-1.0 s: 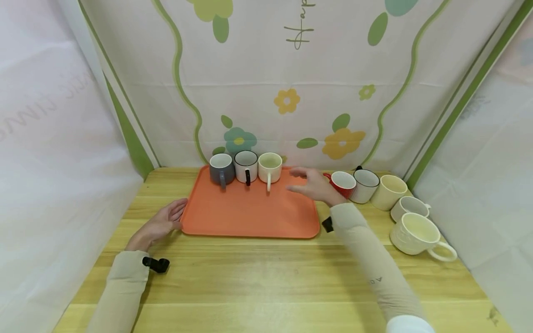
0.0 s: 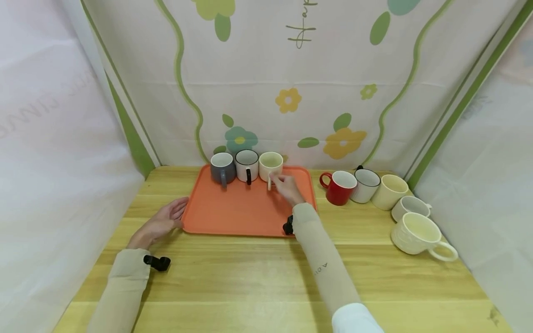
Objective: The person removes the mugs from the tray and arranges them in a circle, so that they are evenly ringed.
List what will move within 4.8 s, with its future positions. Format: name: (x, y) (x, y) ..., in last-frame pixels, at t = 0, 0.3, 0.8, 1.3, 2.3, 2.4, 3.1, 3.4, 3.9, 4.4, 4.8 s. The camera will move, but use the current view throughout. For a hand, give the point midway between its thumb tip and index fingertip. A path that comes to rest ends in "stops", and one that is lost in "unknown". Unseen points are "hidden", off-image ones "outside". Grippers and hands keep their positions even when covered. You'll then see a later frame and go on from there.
cream ribbed mug with loop handle: (271, 166) (270, 167) (274, 175) (288, 188) (373, 229) (377, 235) (393, 244) stops
right hand: (270, 180) (269, 182) (280, 182) (299, 191) (395, 250) (398, 257) (410, 264) (409, 264) (407, 264) (384, 229) (308, 203)

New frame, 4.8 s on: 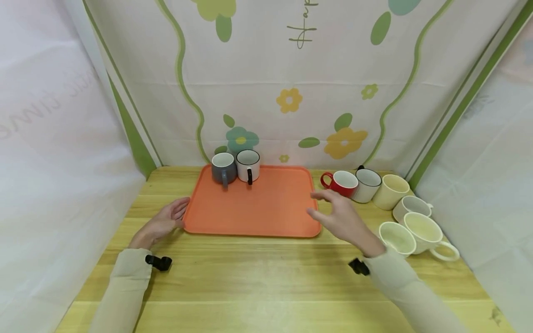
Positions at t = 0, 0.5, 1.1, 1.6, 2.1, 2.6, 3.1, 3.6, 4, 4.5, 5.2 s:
white mug with black rim and handle: (248, 166) (248, 166) (248, 166) (248, 165) (251, 179) (277, 185) (323, 193) (352, 217) (359, 224) stops
right hand: (309, 203) (263, 182) (250, 177) (244, 181) (246, 184) (266, 190) (304, 199) (332, 221) (339, 228) (341, 227) (340, 235)

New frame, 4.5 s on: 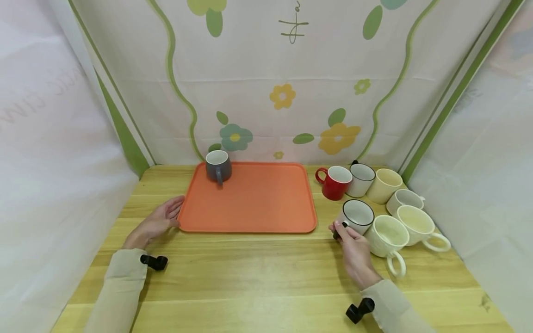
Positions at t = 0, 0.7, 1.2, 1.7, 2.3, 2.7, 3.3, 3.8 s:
dark gray mug: (218, 166) (218, 166) (218, 166) (218, 166) (218, 166) (219, 173) (232, 189) (281, 183)
right hand: (335, 222) (335, 230) (261, 198) (228, 176) (216, 179) (212, 186) (229, 191) (271, 189)

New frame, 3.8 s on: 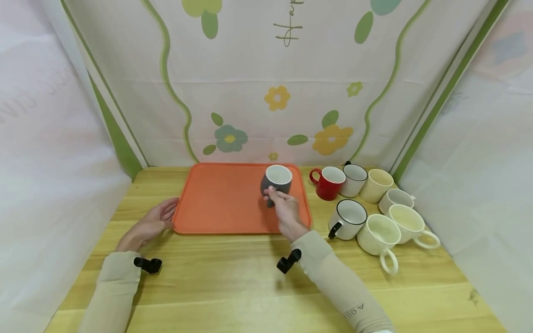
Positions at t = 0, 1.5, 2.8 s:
dark gray mug: (277, 183) (325, 200) hidden
right hand: (266, 190) (308, 201) unknown

